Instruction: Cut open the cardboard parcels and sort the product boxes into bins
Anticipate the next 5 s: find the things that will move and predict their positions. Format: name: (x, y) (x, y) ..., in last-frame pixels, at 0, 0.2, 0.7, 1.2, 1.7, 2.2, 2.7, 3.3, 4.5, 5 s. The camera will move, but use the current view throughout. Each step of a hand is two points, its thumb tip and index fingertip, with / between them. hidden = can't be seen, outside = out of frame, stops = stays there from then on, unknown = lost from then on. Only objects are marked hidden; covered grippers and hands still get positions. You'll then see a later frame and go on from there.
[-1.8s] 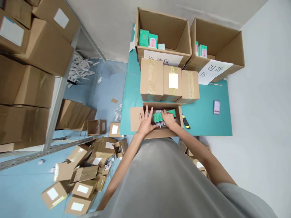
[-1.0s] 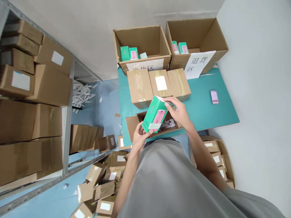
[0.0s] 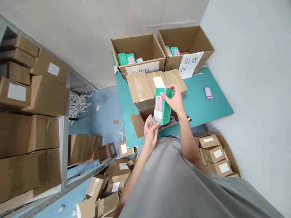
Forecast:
green and pink product box: (163, 106) (160, 108) (158, 106) (166, 102) (171, 99) (171, 99) (165, 100) (157, 105) (156, 106) (163, 109)
left hand: (158, 122)/(151, 115) (156, 124)/(152, 117) (159, 124)/(149, 115) (163, 117)/(157, 113) (170, 114)/(159, 110) (172, 113)/(167, 111) (164, 116)/(160, 112) (148, 117)/(148, 117) (151, 117)/(149, 117) unknown
right hand: (161, 93)/(165, 88) (161, 95)/(163, 90) (158, 95)/(162, 89) (169, 87)/(169, 85) (174, 87)/(174, 83) (170, 87)/(169, 83) (167, 84)/(165, 83) (161, 92)/(161, 88) (160, 95)/(162, 91) (167, 121)/(164, 118)

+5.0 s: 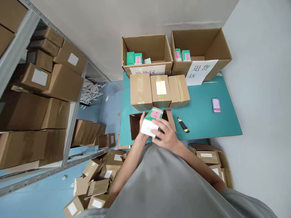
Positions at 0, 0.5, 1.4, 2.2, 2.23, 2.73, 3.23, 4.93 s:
green and pink product box: (152, 122) (164, 122) (174, 104) (181, 111) (182, 110) (172, 92) (166, 79) (191, 57)
right hand: (154, 134)/(149, 133) (167, 130)/(169, 124) (183, 108)/(174, 116) (190, 105)/(188, 104) (191, 104)/(190, 103) (178, 92)/(179, 87) (169, 86)/(170, 80) (192, 62)/(190, 64)

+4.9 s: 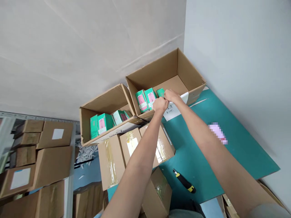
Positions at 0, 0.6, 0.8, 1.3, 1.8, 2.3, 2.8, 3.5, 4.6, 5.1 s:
open cardboard parcel with paper filling: (152, 195) (152, 195) (152, 195) (152, 176) (134, 196) (123, 215) stops
left hand: (165, 100)/(164, 102) (117, 191)/(118, 180) outside outside/(128, 217) outside outside outside outside outside outside
right hand: (165, 97)/(164, 99) (181, 119)/(177, 116) (183, 159)/(181, 153) (167, 190)/(167, 184) outside/(131, 212) outside outside (163, 203)/(164, 198) outside outside

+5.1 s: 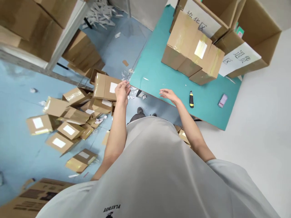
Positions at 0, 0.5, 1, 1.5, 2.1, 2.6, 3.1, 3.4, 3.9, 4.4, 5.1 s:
narrow taped cardboard parcel: (210, 65) (210, 65) (210, 65) (210, 65) (210, 65) (210, 65) (210, 65) (210, 65) (213, 68) (203, 86) (167, 76)
left hand: (127, 82)/(127, 81) (122, 93)/(121, 92) (96, 105)/(97, 105) (96, 107)/(97, 107) (101, 113)/(100, 111) (143, 85)/(143, 84) (193, 74)/(189, 74) (194, 75)/(189, 76) (194, 75)/(190, 76) (169, 69)/(167, 70) (153, 68)/(152, 67)
right hand: (159, 93)/(159, 91) (156, 92)/(156, 91) (142, 90)/(143, 90) (142, 85)/(144, 86) (141, 86)/(143, 88) (176, 84)/(175, 86) (196, 68)/(212, 71) (194, 69)/(211, 70) (207, 67)/(221, 72) (200, 91)/(221, 83) (173, 94)/(177, 76)

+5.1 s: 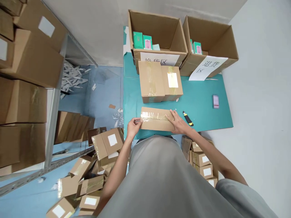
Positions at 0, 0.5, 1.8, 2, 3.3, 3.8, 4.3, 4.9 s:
narrow taped cardboard parcel: (157, 119) (158, 117) (166, 116) (176, 117) (160, 120) (164, 117) (162, 119) (163, 116)
left hand: (142, 120)/(140, 119) (146, 128)/(144, 122) (153, 130)/(153, 123) (161, 131)/(161, 123) (148, 132)/(147, 129) (147, 121)/(146, 121) (146, 126)/(144, 124) (151, 128)/(149, 125)
right hand: (171, 132)/(166, 114) (169, 125)/(171, 118) (180, 126)/(179, 120) (187, 125)/(186, 121) (175, 128)/(174, 129) (182, 118)/(179, 119) (180, 120)/(177, 120) (176, 124)/(176, 124)

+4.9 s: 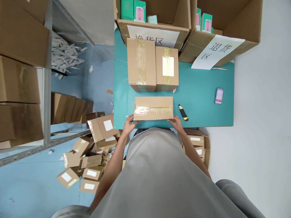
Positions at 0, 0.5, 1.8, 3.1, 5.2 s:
narrow taped cardboard parcel: (154, 108) (153, 114) (152, 113) (168, 113) (137, 117)
left hand: (139, 120)/(138, 117) (137, 114)/(137, 116) (133, 114)/(132, 114) (171, 122)/(179, 115) (117, 116)/(116, 114)
right hand: (167, 118)/(168, 118) (170, 114)/(169, 116) (172, 114)/(171, 116) (188, 110)/(187, 116) (133, 120)/(134, 120)

